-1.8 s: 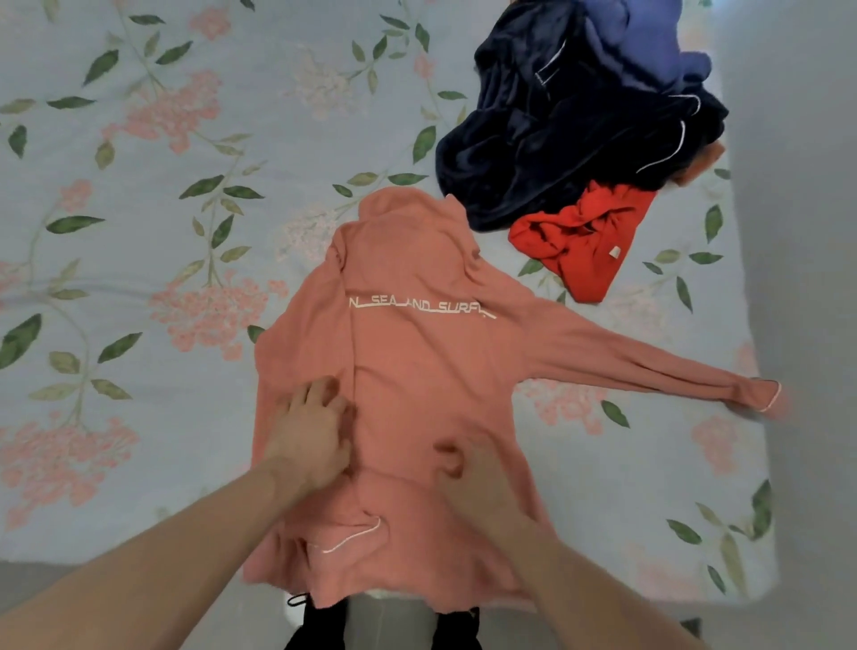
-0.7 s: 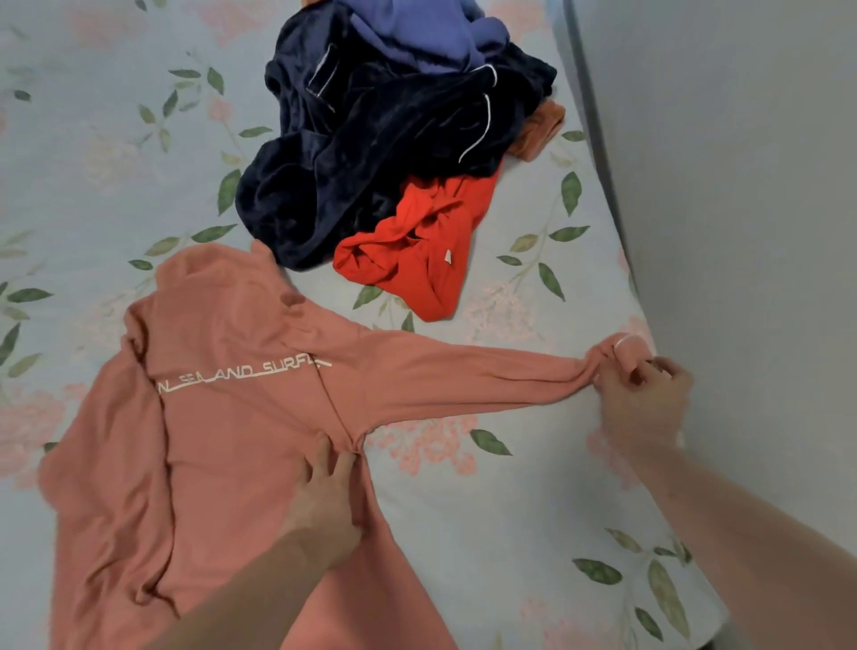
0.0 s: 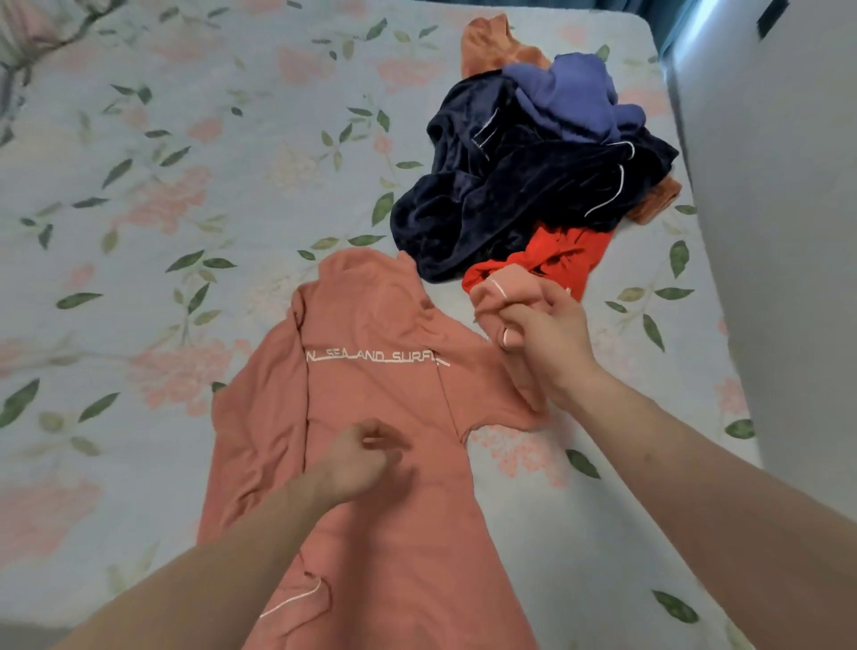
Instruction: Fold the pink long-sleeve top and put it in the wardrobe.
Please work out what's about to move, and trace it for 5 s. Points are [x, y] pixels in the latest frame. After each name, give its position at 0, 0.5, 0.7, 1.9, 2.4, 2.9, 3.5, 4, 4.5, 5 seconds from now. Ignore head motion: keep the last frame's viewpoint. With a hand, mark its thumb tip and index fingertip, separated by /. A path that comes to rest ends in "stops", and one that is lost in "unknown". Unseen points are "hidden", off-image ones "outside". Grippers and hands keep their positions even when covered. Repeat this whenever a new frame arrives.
pink long-sleeve top: [375, 449] [290, 482] [311, 472] [338, 475] [345, 479] [348, 471] [337, 455] [344, 422] [342, 424] [319, 421]
left hand: [397, 459]/[405, 445] [239, 498]/[249, 481] [230, 551]/[242, 536] outside [319, 596]/[326, 586] [302, 612]/[301, 596] [270, 422]/[266, 415] [301, 319]/[280, 304] [304, 307]/[303, 309] [253, 317]/[262, 315]
right hand: [508, 322]/[503, 294] [288, 565]/[279, 569] [330, 642]/outside [400, 627]/[399, 636] [405, 595]/[417, 540] [372, 585]/[364, 528] [400, 454]/[406, 414] [398, 323]/[441, 313] [409, 315]/[407, 319] [407, 318]/[389, 317]

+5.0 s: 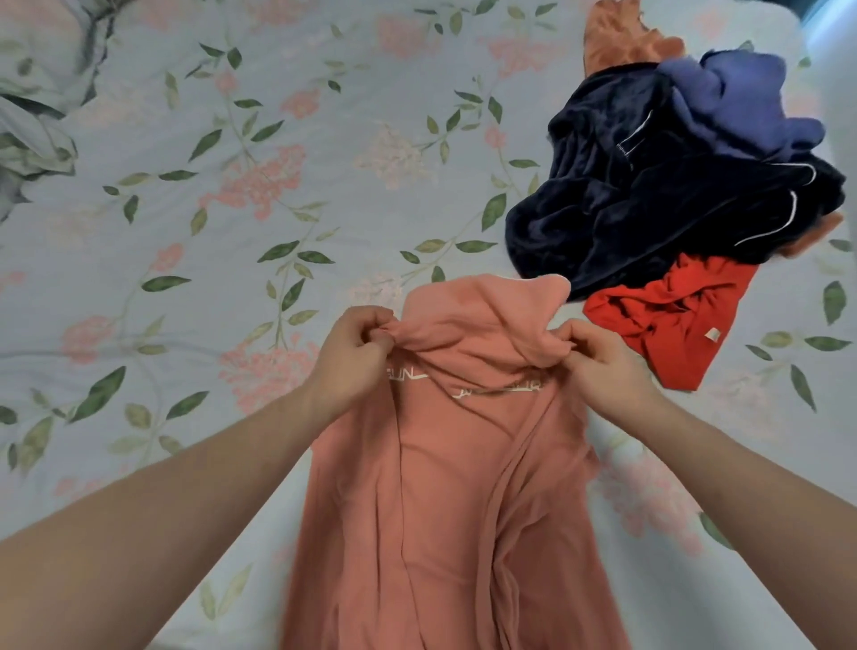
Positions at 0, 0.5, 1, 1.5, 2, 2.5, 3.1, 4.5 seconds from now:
pink long-sleeve top: [462, 469] [452, 550] [459, 567] [455, 567] [456, 545] [456, 533] [453, 562] [461, 562]
left hand: [386, 338]/[400, 338] [365, 517]/[370, 508] [438, 459]/[448, 436] [416, 512]/[423, 489] [440, 510]/[407, 425] [442, 504]/[406, 426] [423, 566]/[414, 498] [322, 551]/[322, 550]
right hand: [562, 357]/[544, 355] [561, 518]/[534, 509] [495, 510]/[488, 508] [507, 519]/[502, 491] [461, 535]/[526, 451] [461, 512]/[517, 453] [485, 557]/[515, 493] [620, 601]/[613, 615]

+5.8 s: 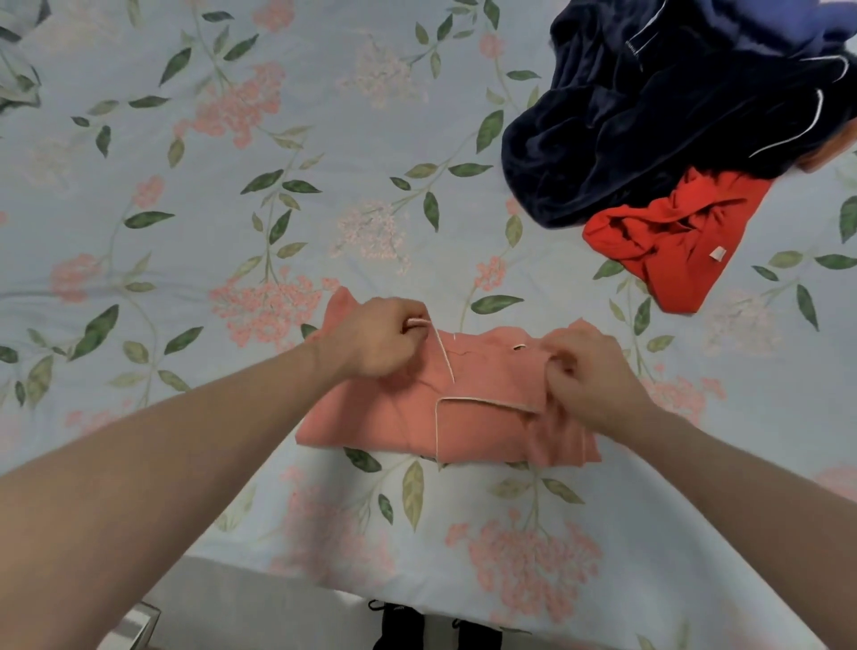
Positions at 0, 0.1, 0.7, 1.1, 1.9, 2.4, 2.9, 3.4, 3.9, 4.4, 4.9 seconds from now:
pink long-sleeve top: [455, 395] [453, 393] [458, 384] [446, 384] [448, 384] [450, 386] [450, 387] [397, 373] [348, 381] [347, 368] [352, 372]
left hand: [415, 329]/[412, 341] [427, 313]/[417, 323] [460, 375]/[469, 349] [393, 359]/[340, 315] [396, 353]/[339, 313] [510, 416]/[491, 355] [492, 410]/[482, 356] [403, 347]/[425, 344] [319, 364]/[322, 364] [339, 369]/[339, 324] [343, 354]/[309, 311]
right hand: [554, 362]/[536, 374] [538, 310]/[565, 335] [513, 383]/[534, 340] [493, 373]/[546, 333] [489, 370]/[541, 329] [572, 372]/[605, 373] [549, 385]/[563, 373] [441, 363]/[462, 335] [360, 384]/[342, 342] [342, 380]/[398, 323] [357, 373]/[417, 316]

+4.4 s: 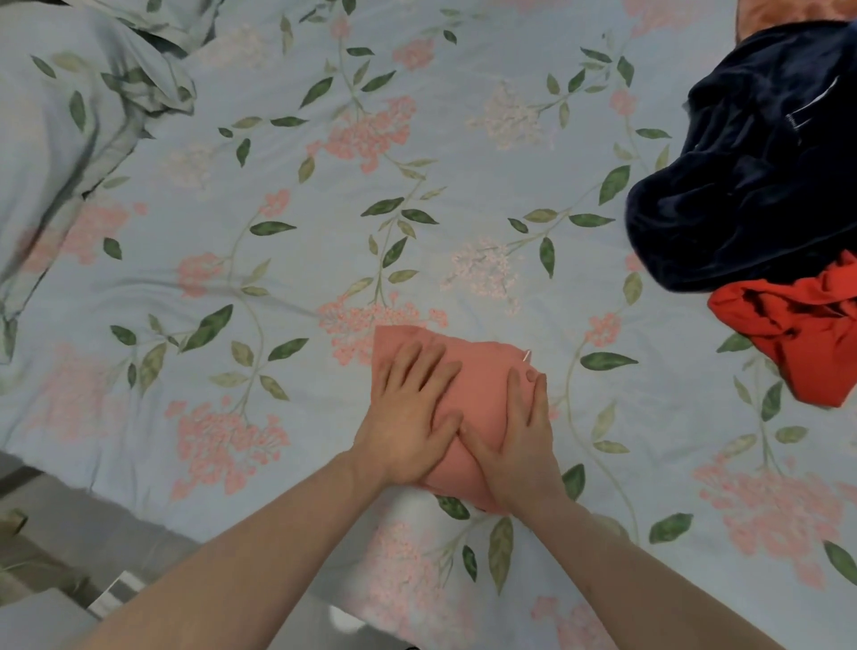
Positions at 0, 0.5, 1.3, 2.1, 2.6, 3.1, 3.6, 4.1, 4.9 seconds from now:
pink long-sleeve top: [462, 409] [457, 409] [476, 426] hidden hidden hidden hidden hidden hidden
left hand: [457, 409]/[457, 361] [455, 392]/[416, 340] [444, 391]/[423, 390] unknown
right hand: [461, 422]/[515, 370] [466, 415]/[533, 364] [485, 431]/[521, 400] unknown

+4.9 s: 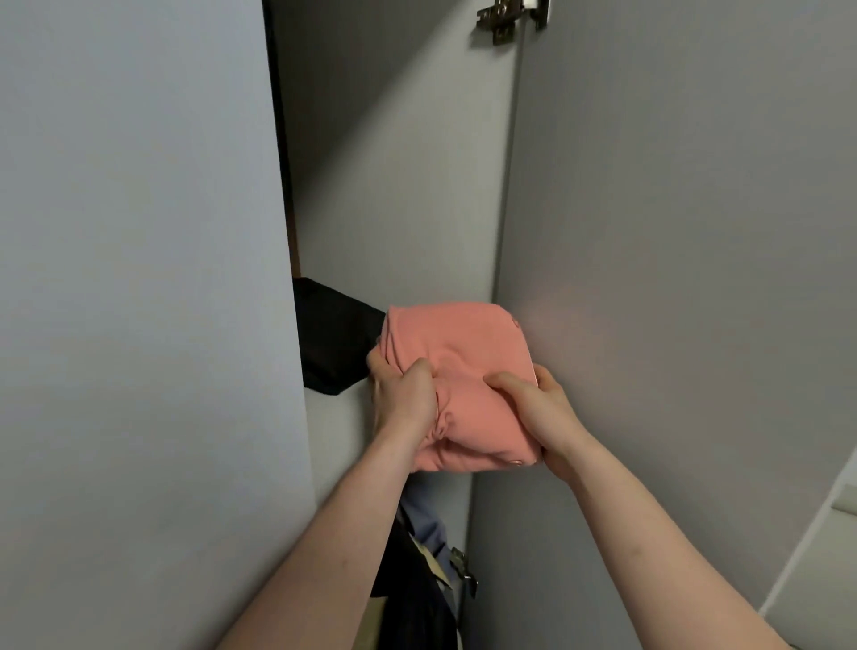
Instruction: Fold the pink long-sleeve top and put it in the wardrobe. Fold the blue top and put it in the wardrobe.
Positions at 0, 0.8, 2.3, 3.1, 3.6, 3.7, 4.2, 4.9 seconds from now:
pink long-sleeve top: [458, 386] [416, 362] [398, 357] [419, 402] [419, 402] [419, 402] hidden hidden
left hand: [422, 370]/[385, 344] [405, 355]/[339, 345] [411, 376]/[392, 349] [488, 454]/[493, 411] outside/[690, 634] outside unknown
right hand: [488, 376]/[504, 367] [434, 341]/[429, 323] [458, 357]/[444, 348] [574, 492]/[568, 447] outside outside unknown

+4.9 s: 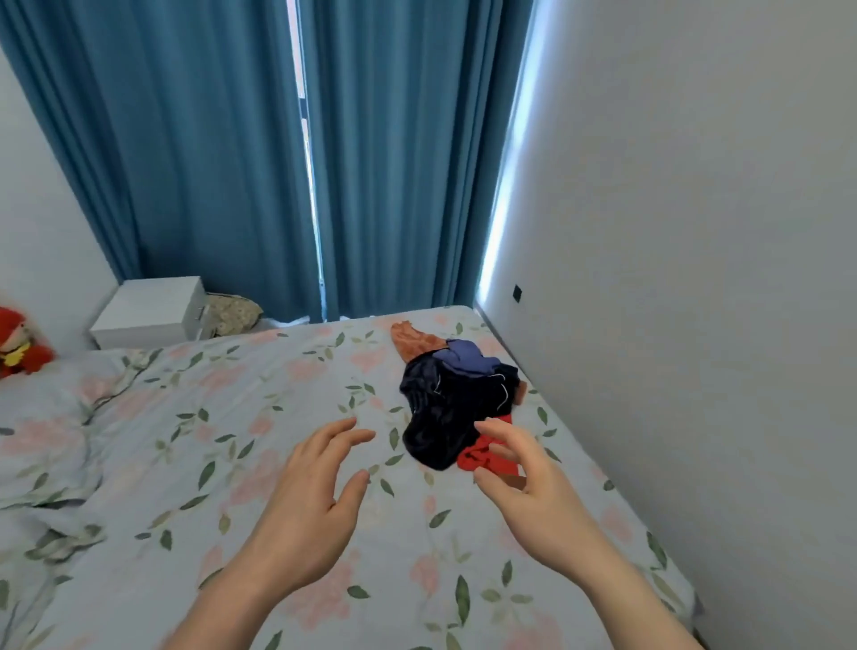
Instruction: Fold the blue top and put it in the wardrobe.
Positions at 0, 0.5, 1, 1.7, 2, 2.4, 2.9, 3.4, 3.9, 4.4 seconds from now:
left hand: [364, 464]/[374, 429] [625, 492]/[622, 457] [713, 508]/[710, 482] [765, 481]/[727, 456] [786, 475]/[714, 454] [711, 473]/[665, 474] [657, 450]/[622, 463] [645, 410]/[602, 419] [560, 398]/[536, 403] [515, 387]/[499, 393]
right hand: [478, 464]/[473, 421] [734, 507]/[726, 467] [854, 551]/[844, 512] [855, 491]/[821, 454] [810, 469]/[773, 437] [752, 447]/[718, 417] [663, 418]/[629, 400] [636, 390]/[607, 375] [561, 363]/[540, 352] [515, 368]/[496, 360]

